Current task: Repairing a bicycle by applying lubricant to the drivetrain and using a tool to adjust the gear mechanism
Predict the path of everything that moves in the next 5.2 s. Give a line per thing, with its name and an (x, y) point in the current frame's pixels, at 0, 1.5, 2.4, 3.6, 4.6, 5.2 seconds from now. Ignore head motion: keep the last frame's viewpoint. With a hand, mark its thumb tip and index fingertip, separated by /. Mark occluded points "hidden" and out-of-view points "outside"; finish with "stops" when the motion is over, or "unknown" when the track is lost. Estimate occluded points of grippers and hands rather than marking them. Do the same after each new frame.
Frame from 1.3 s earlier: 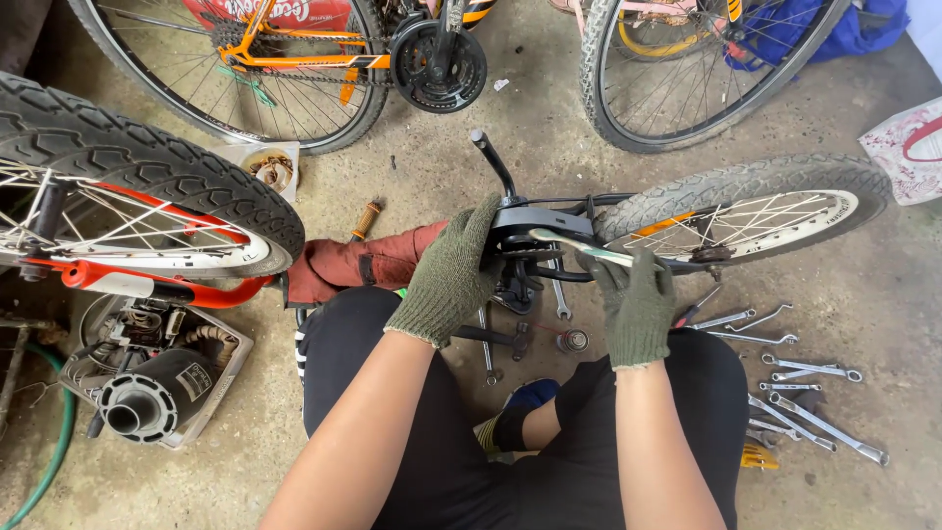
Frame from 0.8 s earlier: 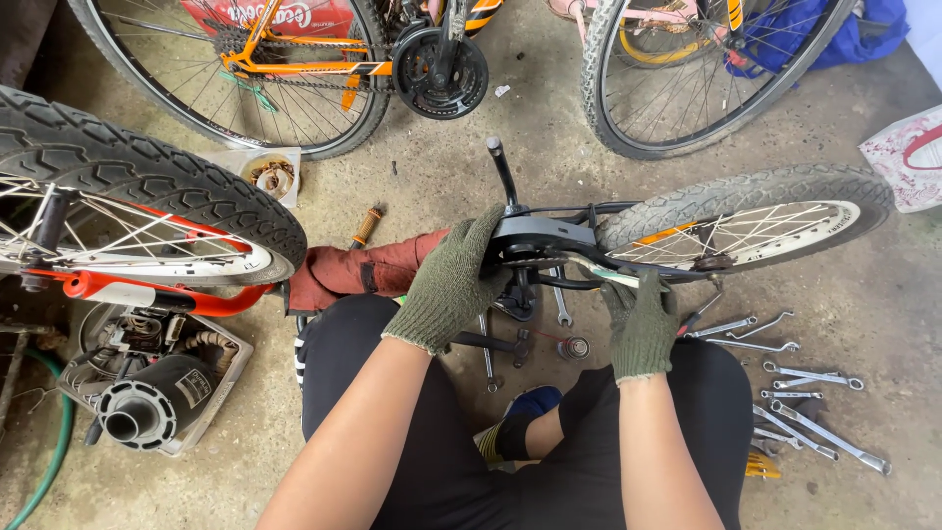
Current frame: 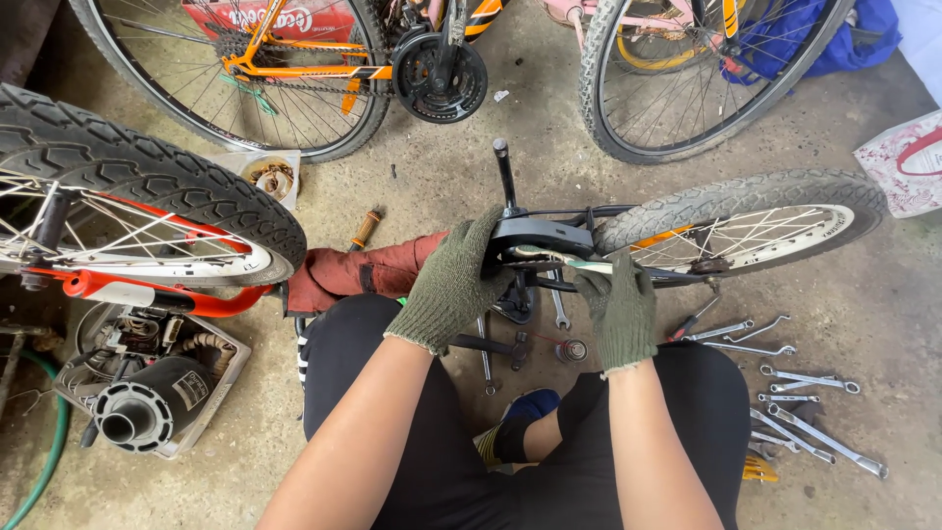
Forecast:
white and green toothbrush: (571, 262) (584, 256) (626, 271) (567, 298) stops
left hand: (504, 273)/(500, 211) (498, 272)/(497, 216) (556, 325)/(545, 281) (512, 303)/(511, 300) (494, 292)/(491, 275) (507, 295)/(503, 273)
right hand: (643, 261)/(622, 267) (614, 242)/(622, 240) (650, 257)/(667, 251) (597, 298)/(594, 301) (626, 295)/(628, 300) (611, 293)/(610, 302)

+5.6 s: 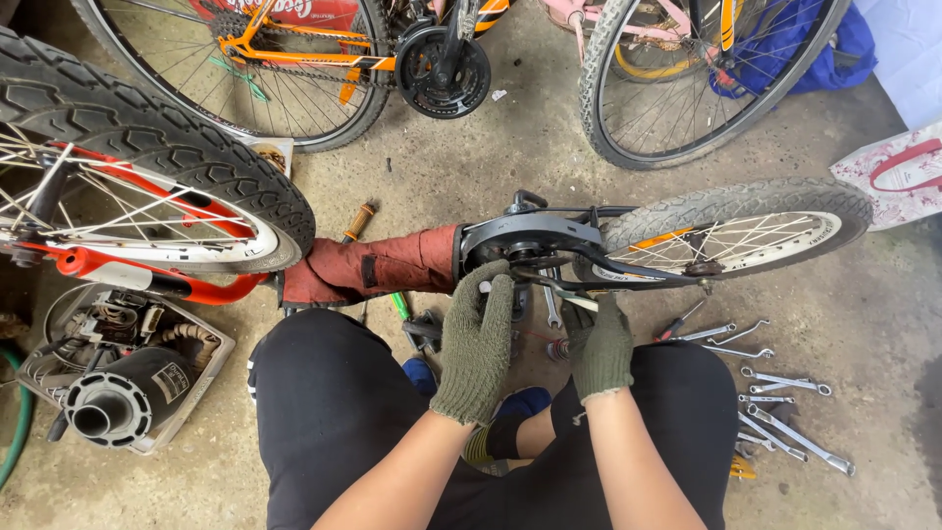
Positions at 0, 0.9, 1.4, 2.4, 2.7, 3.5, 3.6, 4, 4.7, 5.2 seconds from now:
white and green toothbrush: (571, 297) (570, 316) (571, 332) (563, 344) (566, 342) (580, 345) (591, 339) (610, 313) stops
left hand: (502, 279)/(506, 258) (534, 301)/(524, 264) (521, 307)/(532, 277) (536, 296)/(550, 261) (537, 304)/(555, 271) (557, 320)/(567, 271) (555, 326)/(566, 274) (568, 312)/(564, 264) (545, 320)/(568, 270) (551, 322)/(569, 271)
right hand: (610, 289)/(599, 287) (585, 314)/(592, 310) (591, 366)/(579, 332) (544, 405)/(543, 371) (551, 394)/(560, 358) (576, 383)/(588, 351) (594, 366)/(596, 337) (635, 318)/(655, 306) (639, 338)/(644, 307) (640, 326)/(640, 301)

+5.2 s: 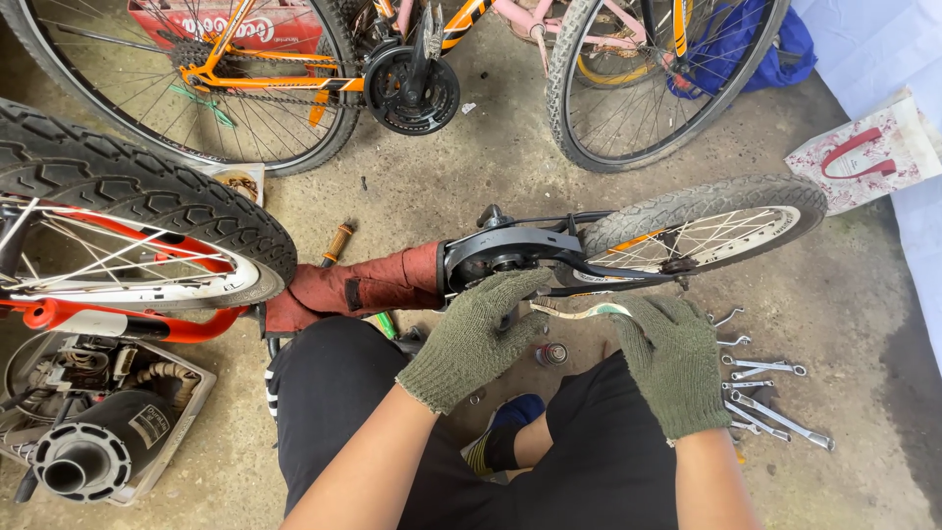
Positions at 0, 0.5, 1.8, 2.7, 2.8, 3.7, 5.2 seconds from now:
white and green toothbrush: (589, 312) (589, 298) (549, 315) (525, 327) (529, 323) stops
left hand: (533, 329)/(547, 278) (535, 319)/(545, 282) (527, 324)/(542, 265) (505, 286)/(496, 260) (502, 285)/(494, 258) (514, 302)/(486, 248) (514, 292)/(480, 238)
right hand: (619, 326)/(617, 302) (623, 307)/(620, 274) (564, 336)/(576, 298) (531, 365)/(525, 362) (535, 353)/(530, 350) (554, 387)/(539, 354) (556, 375)/(563, 351)

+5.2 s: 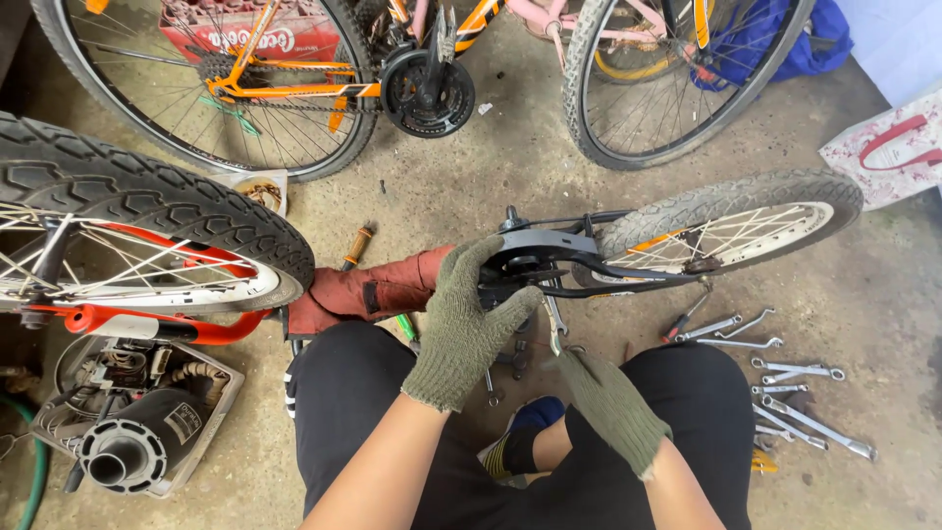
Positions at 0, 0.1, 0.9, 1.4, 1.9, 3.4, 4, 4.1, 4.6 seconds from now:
white and green toothbrush: (555, 327) (556, 325) (554, 326) (547, 323) (542, 328) (580, 321) (544, 329) (547, 333) (539, 329)
right hand: (576, 379)/(582, 355) (578, 389)/(565, 358) (569, 387)/(561, 368) (561, 374)/(557, 345) (547, 382)/(536, 369) (571, 372)/(560, 365) (545, 385)/(535, 365) (546, 390)/(541, 372) (552, 384)/(544, 353)

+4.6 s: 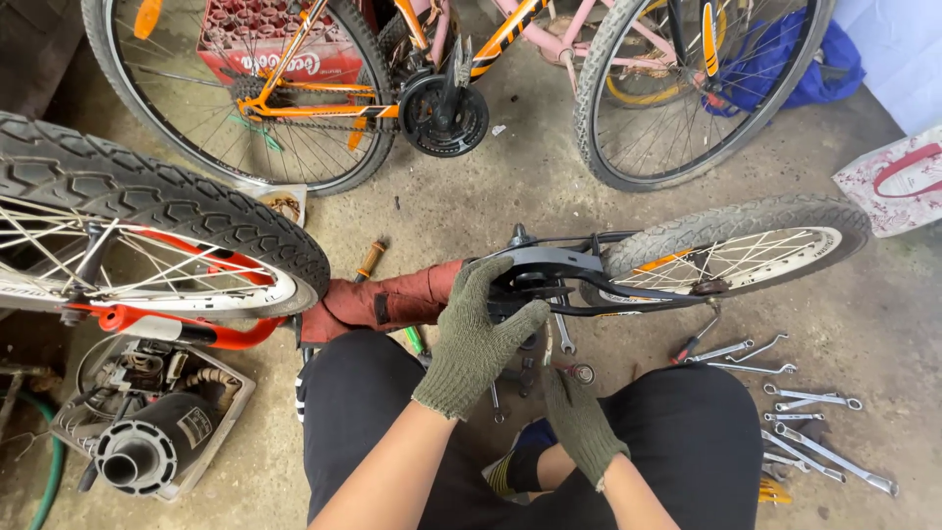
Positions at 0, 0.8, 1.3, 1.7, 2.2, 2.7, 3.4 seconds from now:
white and green toothbrush: (549, 344) (502, 394) (584, 329) (555, 351) (508, 379) (552, 353) (552, 347)
left hand: (540, 313)/(507, 264) (541, 315)/(510, 264) (543, 318)/(515, 266) (542, 322)/(511, 267) (544, 316)/(512, 262) (549, 323)/(546, 289) (547, 327)/(553, 304)
right hand: (562, 400)/(554, 368) (512, 411)/(497, 385) (587, 395)/(579, 370) (553, 397)/(549, 387) (517, 412)/(505, 396) (545, 407)/(543, 384) (538, 400)/(538, 376)

